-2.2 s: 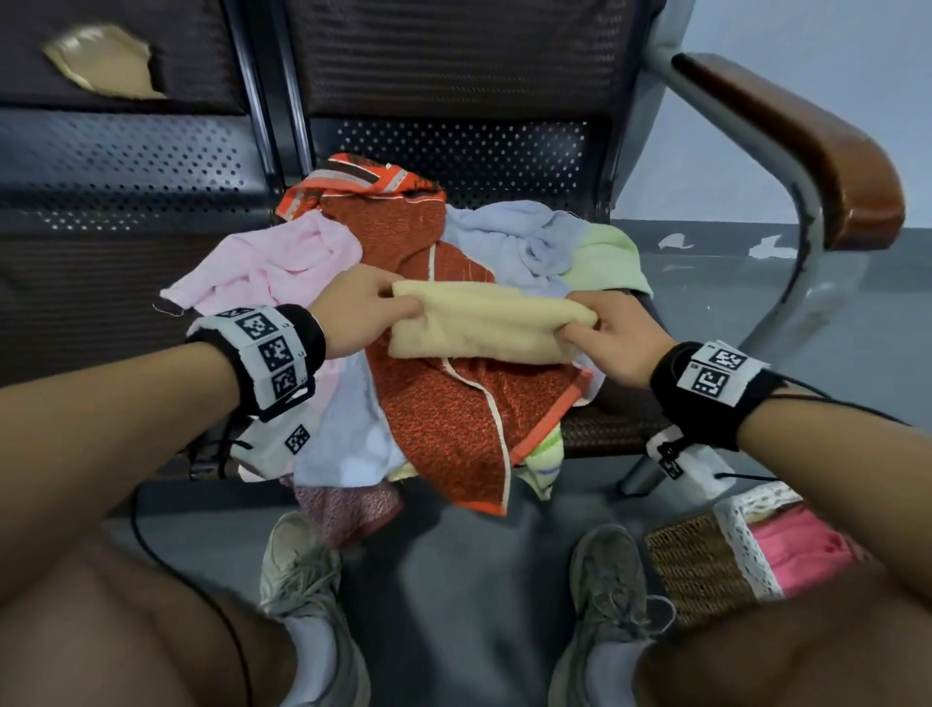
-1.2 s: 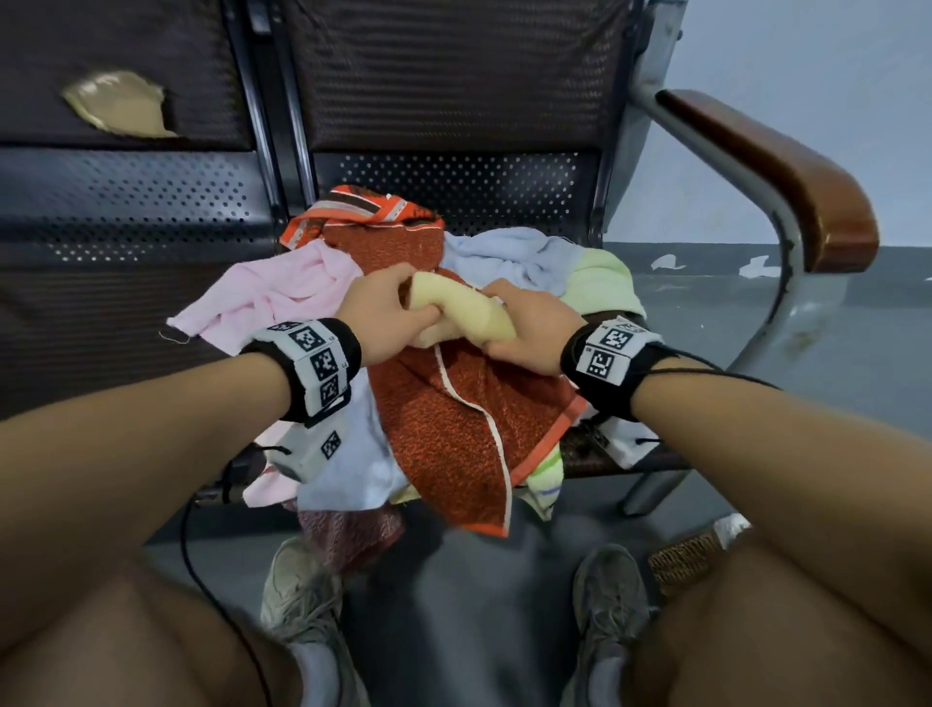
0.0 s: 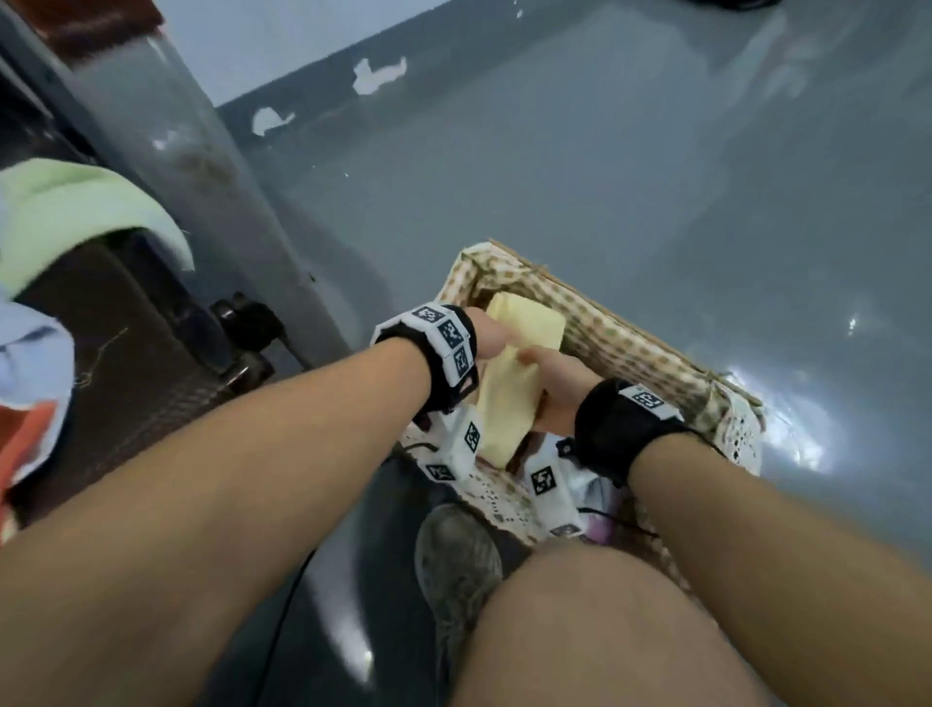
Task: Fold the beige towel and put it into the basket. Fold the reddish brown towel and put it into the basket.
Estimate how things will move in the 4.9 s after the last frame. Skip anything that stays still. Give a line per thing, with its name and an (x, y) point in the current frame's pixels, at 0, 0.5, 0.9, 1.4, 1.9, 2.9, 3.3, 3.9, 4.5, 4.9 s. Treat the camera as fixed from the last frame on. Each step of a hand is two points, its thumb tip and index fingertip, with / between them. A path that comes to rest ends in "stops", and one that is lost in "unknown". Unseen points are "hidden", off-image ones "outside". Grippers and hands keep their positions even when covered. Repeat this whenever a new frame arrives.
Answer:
beige towel: (513, 376) (487, 383) (427, 383) stops
reddish brown towel: (17, 437) (17, 437) (17, 437) (17, 437) outside outside outside outside outside outside
left hand: (509, 331)/(488, 337) (480, 328)/(475, 330) (324, 233)/(332, 270) outside outside outside outside outside outside outside
right hand: (515, 357)/(518, 369) (496, 357)/(516, 372) (322, 260)/(334, 281) outside outside outside outside outside outside outside

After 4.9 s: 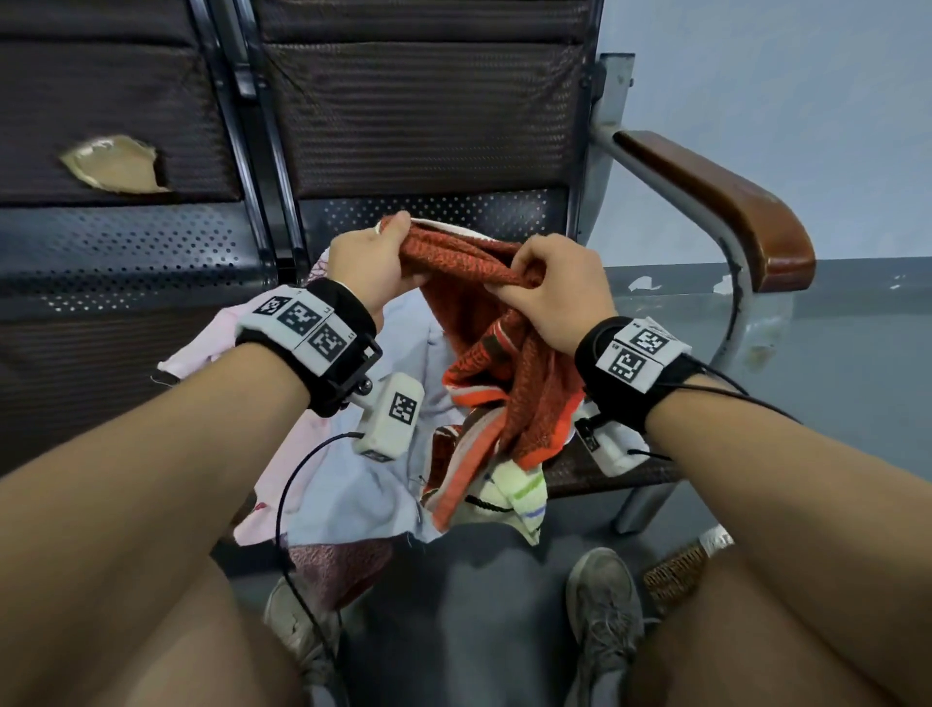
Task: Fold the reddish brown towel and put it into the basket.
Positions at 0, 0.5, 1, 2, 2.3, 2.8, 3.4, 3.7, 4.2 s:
reddish brown towel: (502, 343) (482, 324) (457, 341) (471, 355) (472, 365) (473, 339) (477, 303) (472, 277) (468, 244)
left hand: (409, 216)/(415, 234) (368, 205)/(389, 202) (382, 218)/(404, 214) (320, 266)/(336, 234) (329, 260)/(344, 258) (345, 214)/(367, 226) (357, 179)/(350, 160) (325, 119)/(331, 127) (321, 33)/(333, 71)
right hand: (489, 284)/(515, 278) (496, 268)/(495, 268) (475, 296)/(465, 317) (523, 322)/(503, 305) (546, 335)/(526, 328) (588, 280)/(576, 290) (580, 230)/(610, 254) (662, 157)/(618, 176) (594, 72)/(613, 143)

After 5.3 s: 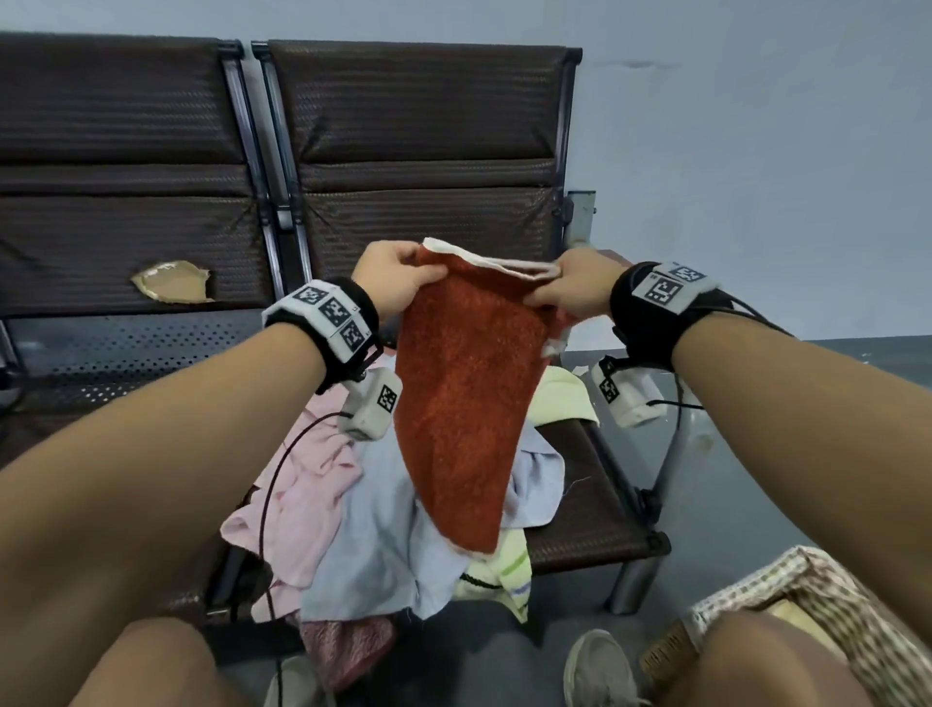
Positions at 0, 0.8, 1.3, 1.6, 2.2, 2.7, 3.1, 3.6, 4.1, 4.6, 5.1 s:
reddish brown towel: (469, 382) (469, 447) (468, 450) (463, 449) (465, 443) (467, 456) (452, 448) (500, 401) (819, 543) outside outside
left hand: (442, 271)/(440, 263) (419, 486)/(423, 477) (423, 417)/(427, 407) (426, 407)/(420, 395) (419, 470)/(431, 453) (414, 427)/(410, 413) (427, 469)/(439, 427) (475, 379)/(470, 384) (829, 520)/(804, 494) outside (871, 693)/(836, 689)
right hand: (526, 299)/(537, 307) (524, 481)/(520, 487) (503, 410)/(508, 417) (489, 414)/(492, 393) (505, 472)/(493, 449) (495, 433)/(511, 442) (460, 462)/(462, 425) (490, 400)/(499, 380) (844, 520)/(829, 509) outside outside

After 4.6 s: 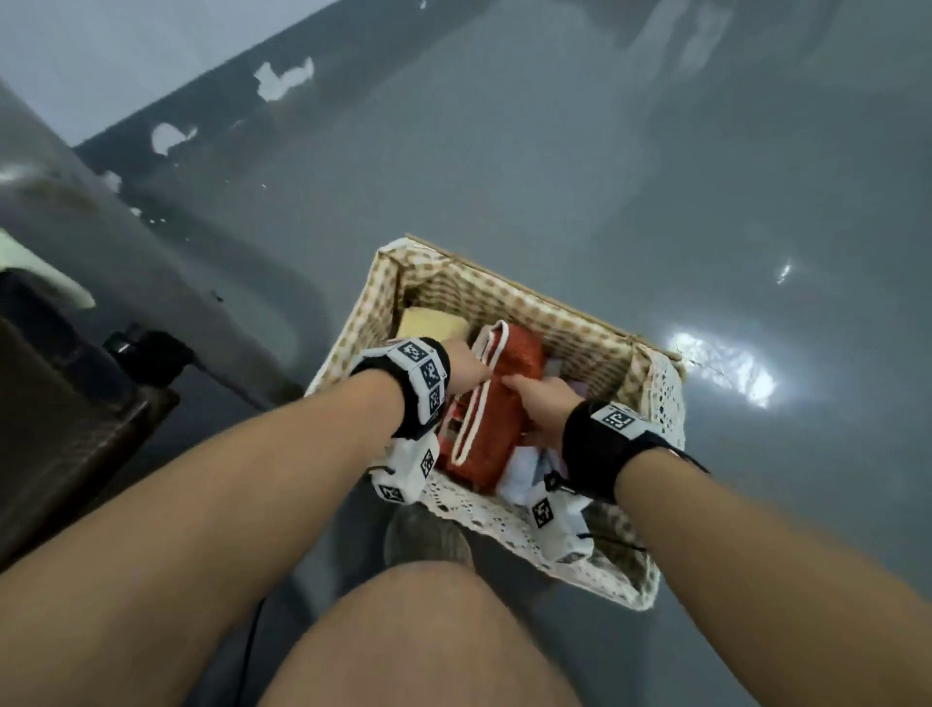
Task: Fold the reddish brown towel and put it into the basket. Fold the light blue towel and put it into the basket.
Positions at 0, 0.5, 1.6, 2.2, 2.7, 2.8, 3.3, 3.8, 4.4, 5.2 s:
reddish brown towel: (492, 405) (471, 408) hidden hidden hidden hidden hidden hidden hidden hidden
left hand: (491, 371)/(469, 379) (478, 343)/(457, 361) outside outside outside outside outside outside outside unknown
right hand: (498, 377)/(504, 394) (488, 347)/(507, 368) outside outside outside outside outside outside outside outside

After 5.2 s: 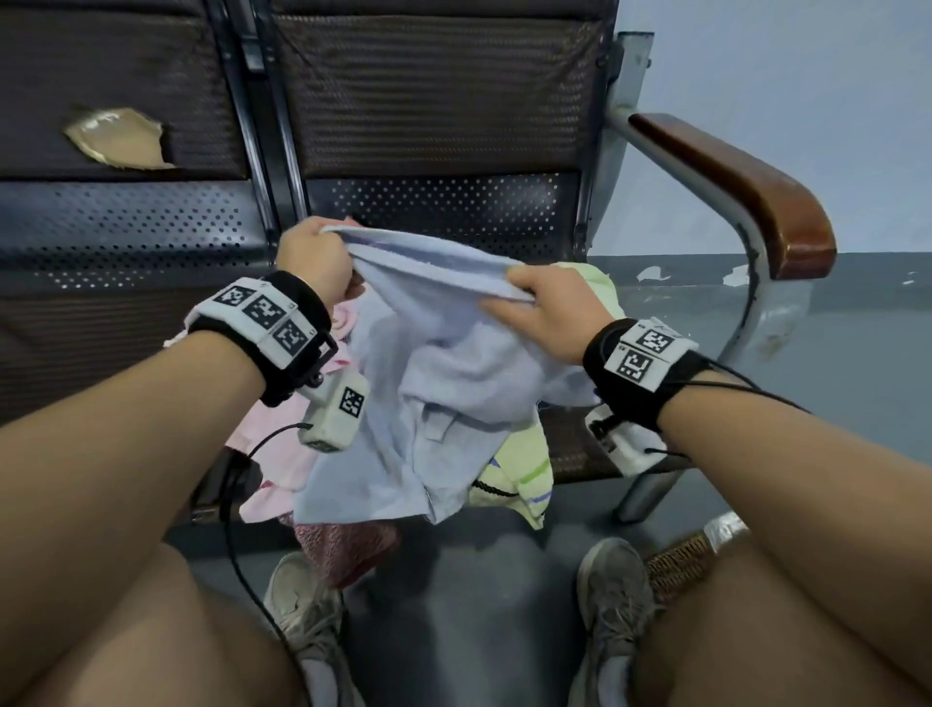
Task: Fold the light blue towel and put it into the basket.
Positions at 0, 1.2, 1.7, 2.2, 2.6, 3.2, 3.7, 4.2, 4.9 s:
light blue towel: (459, 332) (489, 285) (499, 200) (480, 214) (502, 214) (535, 258) (535, 134) (492, 309) (493, 354)
left hand: (334, 245)/(362, 232) (357, 204)/(361, 181) outside/(278, 23) outside/(288, 39) outside/(494, 68) (492, 124)/(532, 109) outside (434, 311)/(425, 320) (450, 289)/(439, 298)
right hand: (486, 297)/(529, 312) (636, 207)/(632, 234) (690, 65)/(684, 100) (645, 28)/(643, 87) (557, 14)/(537, 67) (560, 95)/(527, 102) (606, 28)/(604, 39) (550, 325)/(564, 343) (550, 324)/(553, 329)

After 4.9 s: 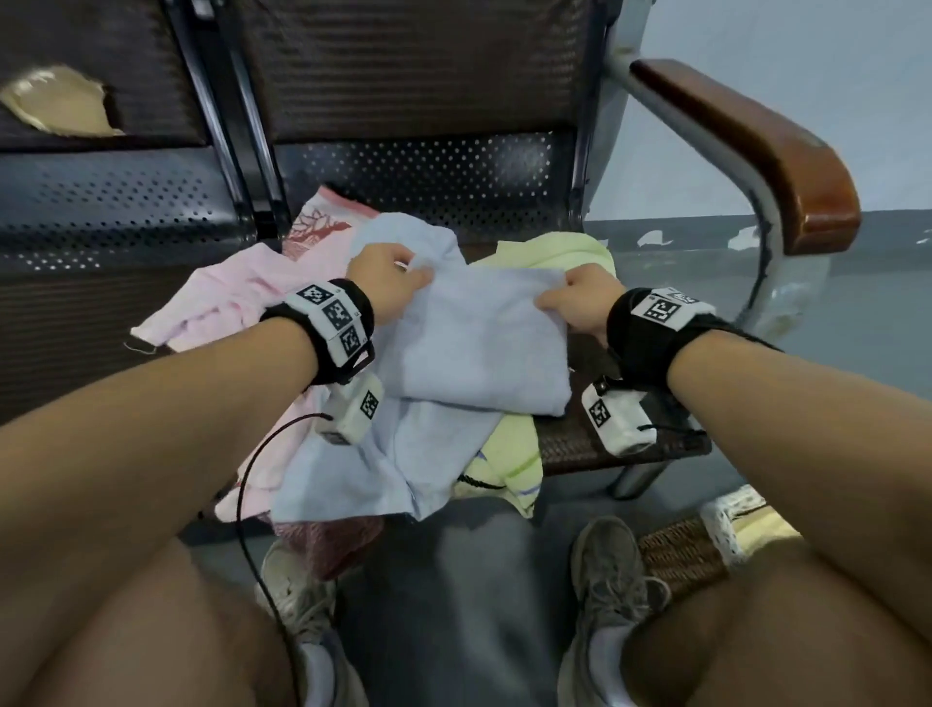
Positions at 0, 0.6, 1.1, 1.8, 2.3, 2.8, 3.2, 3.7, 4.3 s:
light blue towel: (481, 338) (468, 344) (482, 354) (459, 337) (514, 322) outside outside outside outside
left hand: (432, 268)/(420, 279) (408, 399)/(430, 326) (397, 329)/(383, 350) (417, 362)/(429, 301) (474, 207)/(425, 166) outside outside/(917, 666) outside/(887, 665) (789, 357)/(783, 360)
right hand: (541, 305)/(545, 309) (512, 411)/(510, 346) (546, 340)/(568, 354) (490, 371)/(484, 318) (514, 286)/(517, 280) outside outside outside (790, 365)/(772, 370)

